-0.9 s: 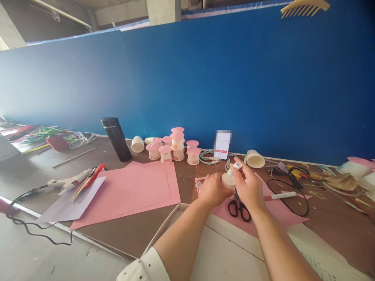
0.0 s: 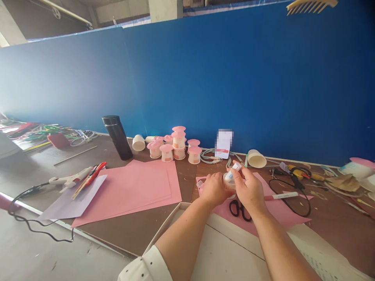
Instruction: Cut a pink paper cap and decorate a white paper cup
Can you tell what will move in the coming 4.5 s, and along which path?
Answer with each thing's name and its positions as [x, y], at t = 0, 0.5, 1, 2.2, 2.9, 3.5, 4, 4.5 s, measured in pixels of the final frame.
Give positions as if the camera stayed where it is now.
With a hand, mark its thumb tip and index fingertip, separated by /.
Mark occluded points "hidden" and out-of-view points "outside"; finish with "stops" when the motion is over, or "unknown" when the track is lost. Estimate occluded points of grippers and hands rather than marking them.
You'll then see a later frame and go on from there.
white glue stick: [233, 171] [233, 171] [232, 171] [250, 167] [242, 169] [240, 171] [236, 173] [233, 173]
right hand: [233, 169]/[233, 162] [231, 170]/[232, 163] [231, 170]/[232, 164] [250, 166]/[250, 161] [241, 168]/[241, 161] [238, 170]/[239, 160] [235, 171]/[234, 164] [231, 172]/[233, 167]

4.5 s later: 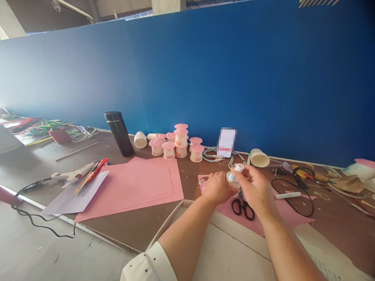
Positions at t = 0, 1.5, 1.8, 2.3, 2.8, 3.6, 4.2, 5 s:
white glue stick: [236, 172] [237, 166] [233, 166] [233, 166] [240, 166] [245, 167] [246, 167] [238, 172]
right hand: [235, 170]/[236, 165] [236, 166]/[239, 155] [233, 168]/[234, 154] [234, 167]/[235, 155] [240, 166]/[241, 156] [244, 166]/[247, 157] [245, 166]/[248, 157] [236, 171]/[238, 165]

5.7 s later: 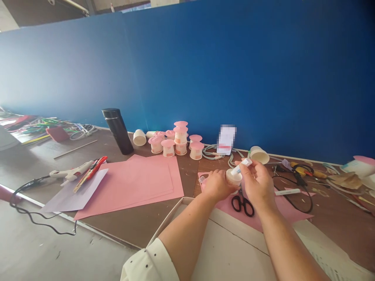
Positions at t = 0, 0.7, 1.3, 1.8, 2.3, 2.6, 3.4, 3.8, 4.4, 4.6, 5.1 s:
white glue stick: [241, 166] [236, 166] [240, 168] [249, 167] [254, 166] [245, 167] [237, 167] [237, 169] [239, 169] stops
right hand: [240, 165]/[241, 160] [235, 166]/[236, 161] [239, 166]/[241, 161] [246, 164]/[246, 161] [254, 163]/[255, 158] [244, 166]/[244, 160] [238, 167]/[239, 162] [235, 171]/[237, 165] [238, 169]/[242, 164] [241, 167]/[243, 162] [239, 167]/[241, 161]

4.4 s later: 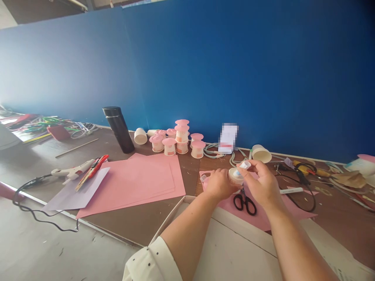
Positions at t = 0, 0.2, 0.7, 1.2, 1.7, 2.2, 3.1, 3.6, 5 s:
white glue stick: [242, 168] [246, 165] [245, 168] [247, 166] [244, 165] [256, 164] [243, 168] [242, 164] [253, 162]
right hand: [241, 167]/[244, 163] [244, 166]/[245, 160] [242, 166]/[243, 159] [248, 164]/[248, 158] [245, 164]/[245, 157] [265, 160]/[256, 160] [245, 166]/[243, 157] [243, 165]/[243, 155] [252, 162]/[256, 154]

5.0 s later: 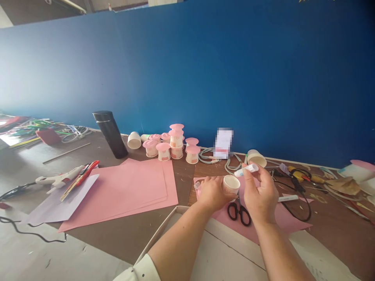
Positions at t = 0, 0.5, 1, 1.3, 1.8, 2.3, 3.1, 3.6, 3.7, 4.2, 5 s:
white glue stick: [247, 170] [252, 170] [250, 172] [246, 172] [251, 174] [251, 175] [247, 173] [247, 172] [243, 173] [233, 175] [234, 175]
right hand: [246, 170]/[249, 162] [251, 170]/[254, 161] [249, 170]/[252, 159] [246, 170]/[248, 160] [251, 169]/[250, 163] [254, 167]/[249, 166] [247, 172]/[248, 165] [245, 172]/[245, 165] [243, 173]/[243, 165] [234, 174]/[234, 166] [235, 173]/[235, 166]

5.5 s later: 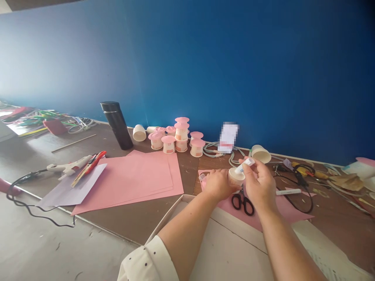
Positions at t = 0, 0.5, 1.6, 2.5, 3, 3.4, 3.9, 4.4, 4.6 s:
white glue stick: [245, 165] [243, 165] [252, 162] [254, 164] [248, 166] [243, 169] [242, 166] [249, 165] [256, 167]
right hand: [246, 164]/[246, 157] [242, 164]/[244, 157] [251, 162]/[254, 156] [253, 162]/[255, 156] [245, 165]/[246, 160] [243, 165]/[243, 160] [242, 165]/[242, 161] [251, 162]/[250, 159] [263, 160]/[257, 160]

